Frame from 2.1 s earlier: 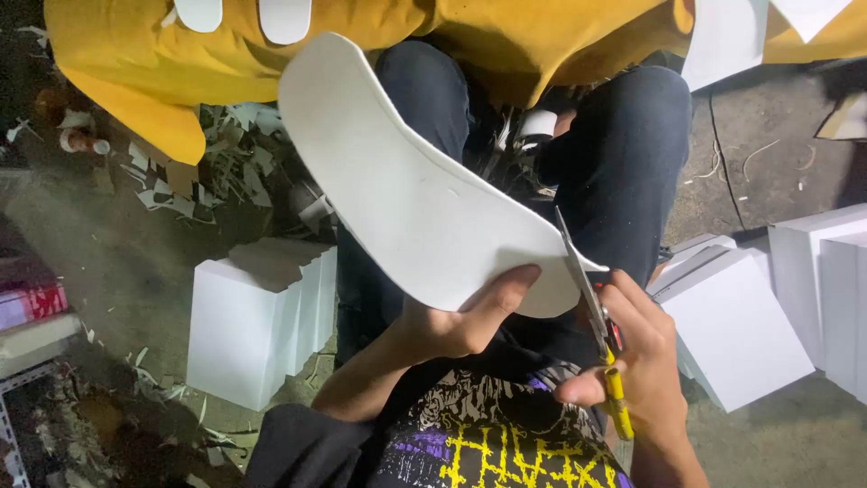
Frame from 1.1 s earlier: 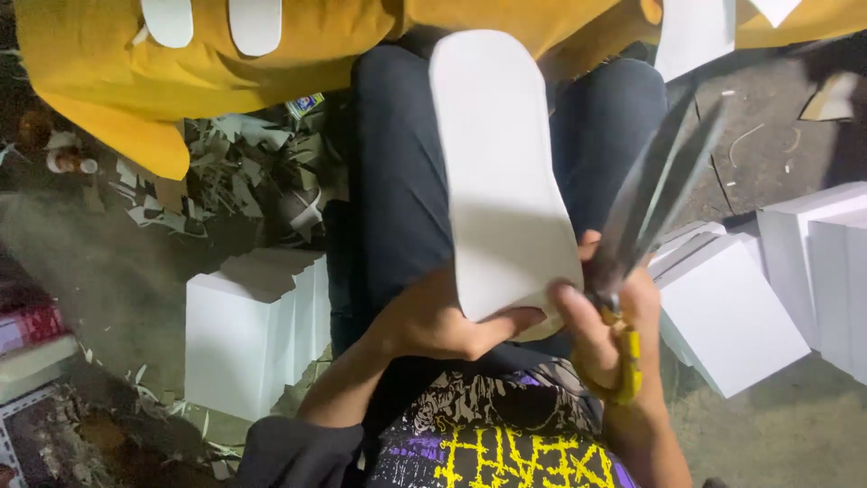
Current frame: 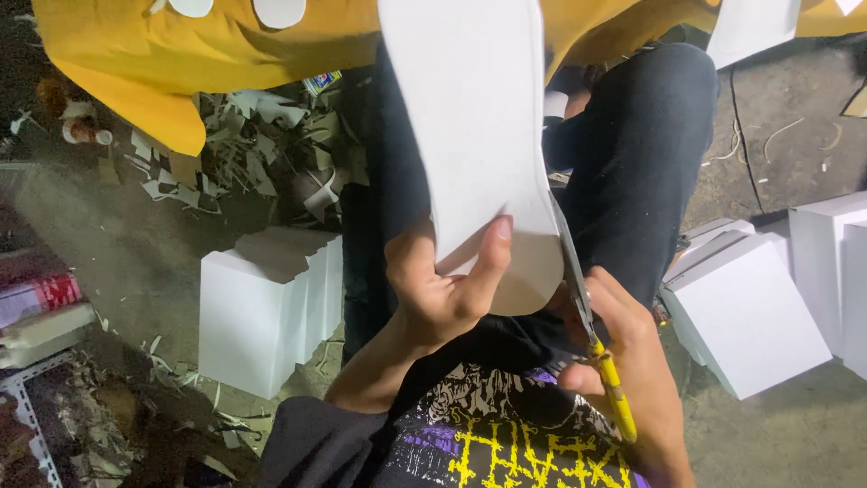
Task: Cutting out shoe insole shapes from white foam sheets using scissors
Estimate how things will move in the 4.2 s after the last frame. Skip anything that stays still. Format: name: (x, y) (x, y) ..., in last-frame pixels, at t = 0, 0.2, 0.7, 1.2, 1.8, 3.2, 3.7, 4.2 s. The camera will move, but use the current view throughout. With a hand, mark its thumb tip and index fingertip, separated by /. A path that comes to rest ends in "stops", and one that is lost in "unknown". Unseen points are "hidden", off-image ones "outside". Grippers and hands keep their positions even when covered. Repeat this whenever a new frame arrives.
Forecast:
scissors with yellow and red handles: (587, 314) (589, 314) (594, 321) (596, 325) (585, 280) (615, 268) (583, 253) (579, 252)
white foam insole: (481, 142) (486, 147) (487, 160) (514, 182) (520, 213) (574, 278) (547, 257) (545, 246)
left hand: (508, 232)/(469, 250) (510, 236)/(478, 240) (509, 240)/(488, 231) (524, 268)/(513, 253) (541, 295)/(527, 289) (571, 263)/(506, 314) (536, 237)/(521, 269) (537, 232)/(499, 281)
right hand: (566, 374)/(560, 328) (559, 368)/(562, 330) (545, 362)/(595, 347) (558, 394)/(594, 340) (581, 317)/(589, 353) (577, 311)/(583, 334) (567, 321)/(570, 347) (565, 325)/(594, 360)

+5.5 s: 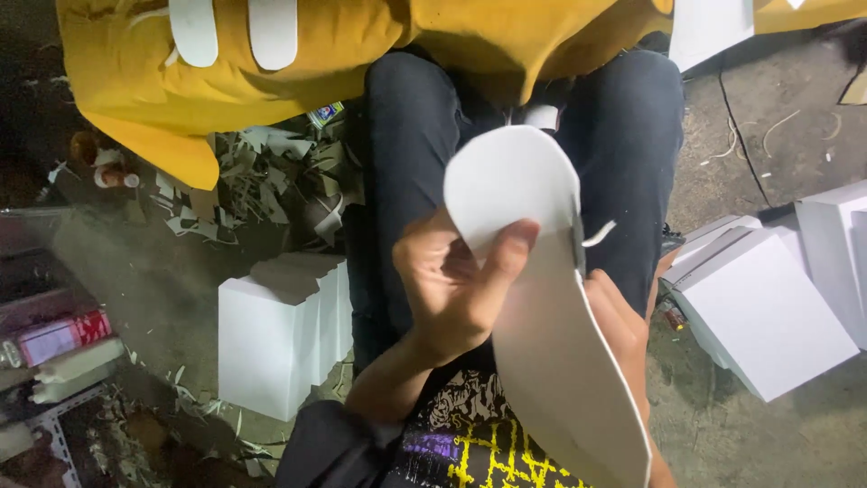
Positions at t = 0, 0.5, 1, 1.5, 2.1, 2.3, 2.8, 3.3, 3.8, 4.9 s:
scissors with yellow and red handles: (581, 255) (582, 264) (581, 283) (581, 288) (645, 282) (678, 266) (654, 265) (652, 269) (643, 270) (586, 297)
white foam insole: (545, 305) (538, 299) (526, 291) (529, 308) (500, 164) (532, 72) outside outside outside hidden
white foam sheet with traced outline: outside outside outside outside outside outside outside outside outside (491, 226)
left hand: (528, 231)/(518, 254) (523, 250)/(529, 253) (520, 245)/(521, 246) (523, 228)/(533, 227) (467, 111)/(480, 99) (498, 10)/outside outside outside outside (472, 222)/(467, 183)
right hand: (561, 319)/(578, 346) (562, 300)/(588, 336) (565, 312)/(591, 332) (553, 296)/(570, 324) (633, 286)/(609, 284) (661, 282)/(632, 274) (639, 263)/(606, 266) (635, 265)/(604, 269) (624, 264)/(595, 268) (547, 314)/(533, 308)

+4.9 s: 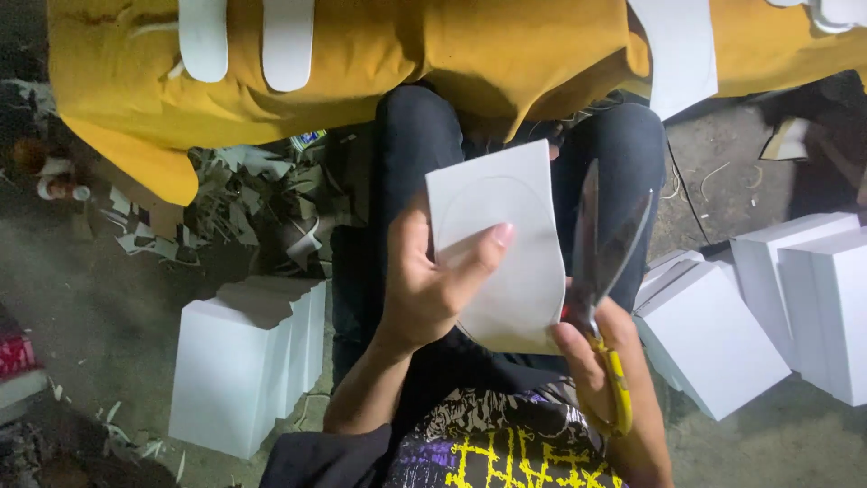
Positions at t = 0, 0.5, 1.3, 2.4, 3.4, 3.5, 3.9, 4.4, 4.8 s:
scissors with yellow and red handles: (588, 309) (580, 314) (591, 323) (598, 326) (606, 306) (605, 300) (593, 291) (599, 293) (603, 302)
white foam sheet with traced outline: (501, 244) (512, 249) (532, 277) (536, 287) (505, 273) (514, 288) (492, 290) (491, 245) (472, 280)
left hand: (504, 235)/(495, 202) (517, 242)/(514, 196) (542, 271)/(550, 252) (547, 287)/(528, 298) (442, 196)/(503, 228) (457, 193)/(513, 225) (522, 203)/(556, 236) (591, 241)/(603, 287) (588, 271)/(602, 257)
right hand: (557, 323)/(536, 322) (561, 359)/(568, 340) (555, 371)/(564, 323) (576, 394)/(562, 305) (582, 377)/(572, 320) (582, 357)/(552, 251) (566, 340)/(563, 304) (568, 341)/(557, 282) (579, 363)/(566, 306)

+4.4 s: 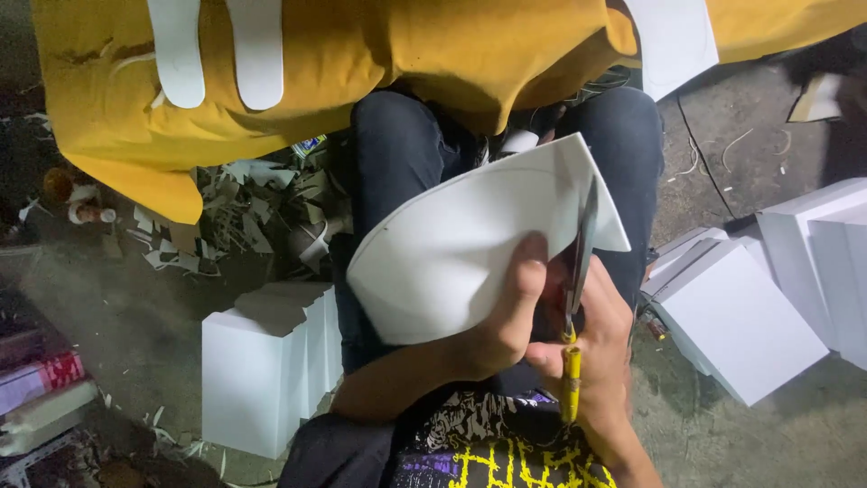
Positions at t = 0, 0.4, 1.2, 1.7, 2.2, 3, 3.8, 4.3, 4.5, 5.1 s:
scissors with yellow and red handles: (573, 298) (576, 308) (563, 316) (565, 323) (570, 326) (567, 327) (568, 320) (570, 315) stops
white foam sheet with traced outline: (467, 251) (452, 287) (435, 262) (413, 247) (402, 237) (407, 200) (435, 192) (443, 202) (405, 157) (439, 178)
left hand: (548, 251)/(571, 295) (554, 279)/(574, 261) (511, 285)/(518, 256) (516, 303)/(524, 272) (502, 293)/(509, 270) (495, 276)/(495, 258) (503, 289)/(506, 251) (464, 247)/(435, 213) (474, 242)/(471, 229) (454, 244)/(454, 223)
right hand: (535, 354)/(536, 286) (545, 377)/(545, 311) (529, 382)/(526, 316) (535, 392)/(545, 339) (544, 401)/(548, 334) (526, 387)/(534, 306) (531, 378)/(555, 329) (525, 361)/(571, 343) (531, 373)/(545, 312) (521, 351)/(591, 339)

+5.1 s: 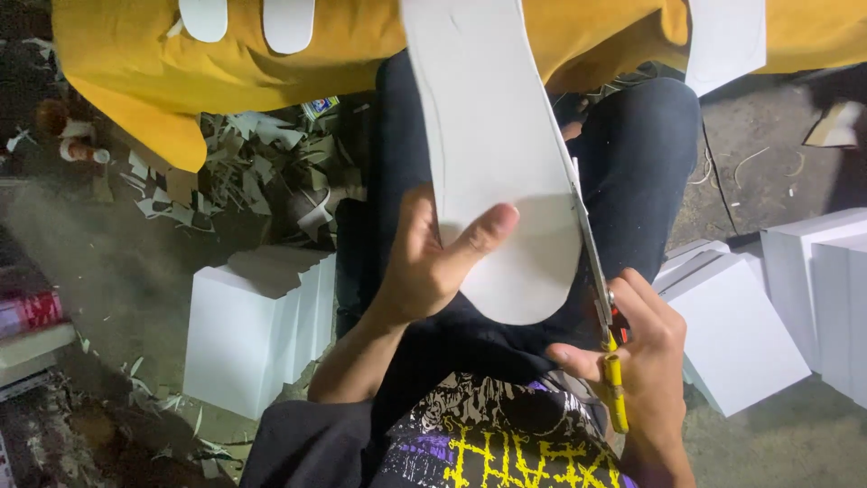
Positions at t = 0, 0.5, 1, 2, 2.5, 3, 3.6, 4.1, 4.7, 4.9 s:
white foam sheet with traced outline: (494, 149) (500, 144) (520, 148) (548, 161) (546, 159) (547, 179) (556, 195) (557, 217) (566, 230) (565, 236)
left hand: (503, 221)/(501, 200) (535, 230)/(541, 232) (549, 225)/(553, 212) (566, 246)/(573, 234) (568, 238)/(571, 244) (561, 193)/(560, 210) (557, 215)/(557, 188) (579, 237)/(575, 227) (581, 251)/(575, 257) (574, 251)/(581, 246)
right hand: (546, 341)/(616, 336) (555, 344)/(609, 330) (554, 361)/(602, 326) (563, 337)/(618, 324) (555, 330)/(618, 320) (551, 356)/(594, 323) (551, 349)/(599, 332) (565, 360)/(601, 344) (578, 368)/(577, 319) (566, 360)/(590, 331)

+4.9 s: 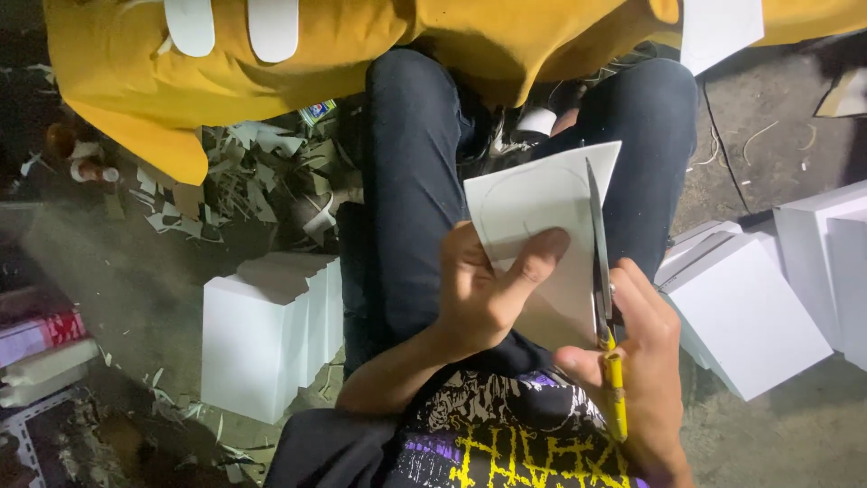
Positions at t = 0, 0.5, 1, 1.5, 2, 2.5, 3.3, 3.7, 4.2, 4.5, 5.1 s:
scissors with yellow and red handles: (606, 309) (608, 313) (607, 322) (621, 328) (639, 312) (604, 295) (599, 305) (596, 304) (587, 310) (587, 311) (601, 318)
white foam sheet with traced outline: (549, 230) (546, 249) (537, 256) (523, 270) (528, 244) (498, 223) (465, 242) (442, 245) (442, 253) (474, 259) (405, 231)
left hand: (558, 245)/(566, 239) (555, 260)/(558, 242) (544, 269)/(552, 271) (552, 276)/(551, 279) (489, 257)/(531, 271) (553, 318)/(567, 272) (565, 277)/(572, 255) (552, 279)/(560, 249) (536, 278)/(540, 257) (548, 277)/(533, 248) (513, 254)/(536, 257)
right hand: (559, 355)/(587, 324) (556, 370)/(589, 325) (561, 383)/(590, 337) (567, 381)/(611, 337) (583, 352)/(616, 324) (547, 330)/(567, 279) (549, 351)/(563, 294) (550, 363)/(563, 310) (553, 383)/(555, 312) (542, 380)/(556, 308) (554, 388)/(576, 311)

